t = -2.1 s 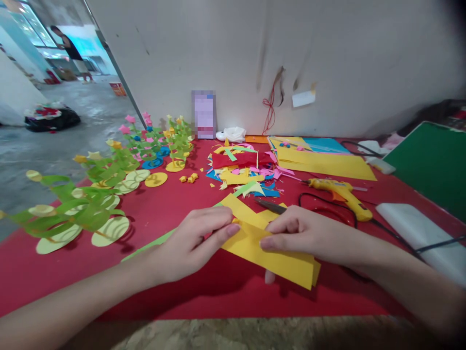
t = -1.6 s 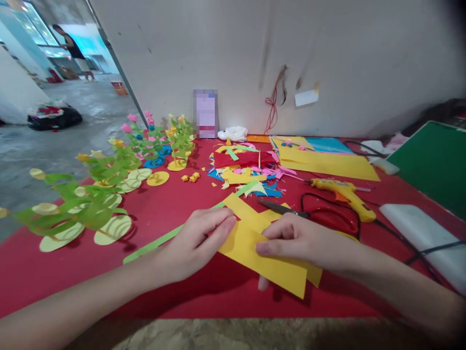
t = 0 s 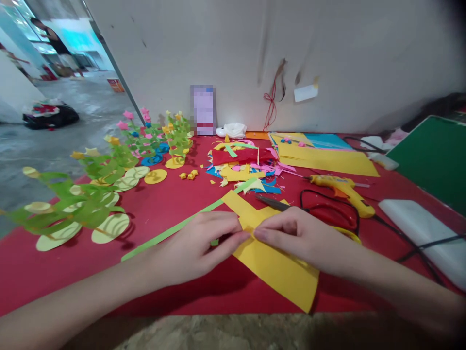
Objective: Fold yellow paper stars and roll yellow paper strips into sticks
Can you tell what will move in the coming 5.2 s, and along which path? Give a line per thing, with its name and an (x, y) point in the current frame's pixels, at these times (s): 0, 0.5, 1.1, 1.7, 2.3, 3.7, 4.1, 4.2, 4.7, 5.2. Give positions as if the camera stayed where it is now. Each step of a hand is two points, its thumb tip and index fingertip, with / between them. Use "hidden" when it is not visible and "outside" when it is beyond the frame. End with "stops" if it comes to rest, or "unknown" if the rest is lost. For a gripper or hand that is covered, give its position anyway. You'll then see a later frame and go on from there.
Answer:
folded yellow paper strip: (275, 264) (285, 269) (258, 251) (256, 227) (253, 207) (249, 211) (235, 192) (234, 191) stops
scissors with red and yellow handles: (290, 208) (290, 208) (290, 208) (290, 208) (290, 208) (290, 208) (356, 200) (348, 202) (322, 231) (324, 232)
left hand: (242, 235)/(228, 251) (244, 233)/(220, 250) (252, 249)/(256, 262) (244, 217)/(258, 240) (240, 217)/(236, 247) (240, 222)/(236, 246) (227, 203)/(220, 232) (225, 202)/(220, 227) stops
right hand: (253, 235)/(274, 254) (257, 228)/(267, 251) (260, 217)/(258, 229) (286, 206)/(274, 212) (282, 195)/(276, 185) (331, 231)/(305, 205) (335, 208)/(328, 217) (333, 220)/(325, 229) (334, 263)/(294, 248) (334, 262)/(301, 250)

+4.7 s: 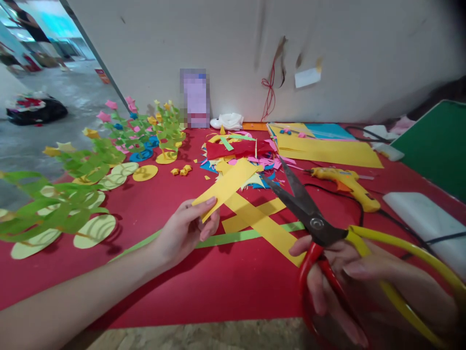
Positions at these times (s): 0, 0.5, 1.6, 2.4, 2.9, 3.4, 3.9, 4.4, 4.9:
folded yellow paper strip: (226, 188) (226, 186) (232, 192) (258, 218) (258, 219) (255, 221) (253, 227) (242, 217) (177, 199)
scissors with red and yellow handles: (331, 237) (334, 238) (332, 239) (335, 256) (339, 256) (331, 226) (328, 210) (358, 254) (358, 254)
left hand: (217, 200)/(213, 226) (217, 201)/(213, 227) (220, 205)/(217, 233) (241, 238)/(237, 272) (239, 237)/(231, 274) (239, 236)/(230, 273) (242, 240)/(231, 277) (254, 271)/(234, 283) (255, 286)/(232, 318)
right hand: (342, 270)/(295, 252) (342, 269)/(303, 255) (339, 271)/(302, 253) (332, 263)/(299, 280) (331, 265)/(312, 291) unknown

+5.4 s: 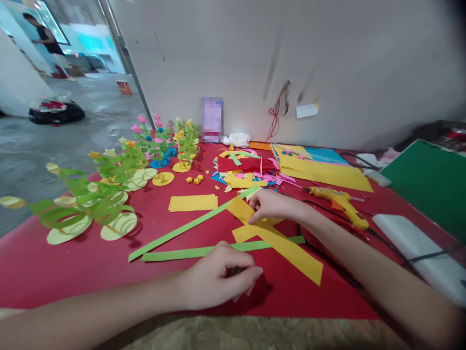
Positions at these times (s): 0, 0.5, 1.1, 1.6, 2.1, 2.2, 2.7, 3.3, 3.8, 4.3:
long yellow paper strip: (275, 239) (258, 230) (250, 212) (265, 206) (259, 210) (259, 211) (256, 214) (264, 207) (271, 203) (279, 266)
left hand: (260, 269)/(242, 297) (235, 203)/(260, 222) (245, 210)/(243, 210) (242, 214)/(238, 204) (243, 214)/(221, 211) (244, 218)/(219, 213) (245, 218)/(220, 215) (244, 211)/(233, 208) (236, 205)/(217, 225) (257, 256)/(231, 264)
right hand: (246, 215)/(245, 211) (247, 203)/(241, 199) (261, 208)/(257, 199) (278, 214)/(279, 219) (286, 212)/(305, 229) (285, 213)/(298, 227) (288, 215)/(298, 237) (294, 207)/(306, 225) (299, 199)/(313, 210) (275, 274)/(281, 276)

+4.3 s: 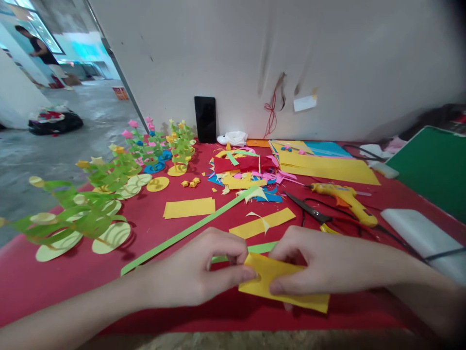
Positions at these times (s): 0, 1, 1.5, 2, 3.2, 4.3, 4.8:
long yellow paper strip: (280, 280) (289, 314) (281, 300) (280, 294) (252, 276) (259, 270) (248, 247)
left hand: (255, 268)/(227, 280) (252, 264)/(238, 287) (251, 258)/(243, 278) (252, 263)/(244, 280) (245, 250)/(252, 252) (246, 254)/(244, 267) (237, 238)/(229, 260)
right hand: (276, 289)/(283, 288) (257, 302)/(274, 332) (256, 272)/(281, 286) (262, 260)/(285, 277) (262, 256)/(254, 271) (259, 245)/(255, 247) (284, 213)/(280, 214)

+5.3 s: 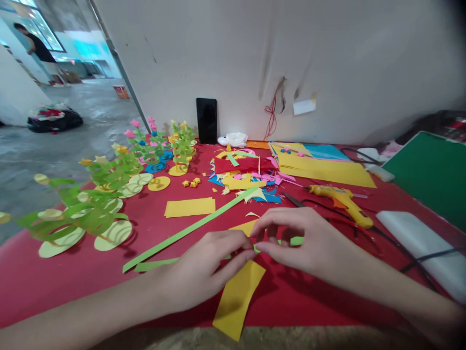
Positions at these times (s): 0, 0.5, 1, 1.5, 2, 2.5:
long yellow paper strip: (240, 295) (247, 245) (252, 220) (260, 237) (274, 265) (268, 249)
scissors with red and yellow handles: (299, 204) (299, 204) (299, 204) (299, 204) (299, 204) (336, 223)
left hand: (250, 250)/(249, 262) (253, 240)/(247, 240) (240, 217)/(240, 206) (253, 245)/(256, 263) (260, 267)/(258, 292) (254, 252)/(251, 272)
right hand: (261, 249)/(257, 245) (268, 221)/(271, 228) (287, 223)/(301, 225) (295, 246)/(309, 250) (306, 273)/(322, 279) (337, 230)/(325, 221)

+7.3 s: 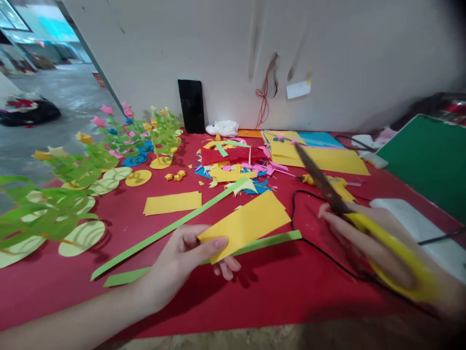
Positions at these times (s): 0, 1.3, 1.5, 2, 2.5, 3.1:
long yellow paper strip: (244, 226) (252, 214) (252, 220) (234, 238) (247, 230) (243, 286)
cut yellow paper rectangle: hidden (192, 210) (182, 214) (167, 215) stops
left hand: (229, 241)/(235, 259) (184, 203)/(161, 220) (170, 204)/(157, 216) (233, 257)/(234, 272) (235, 277)/(214, 295) (228, 235)/(230, 244)

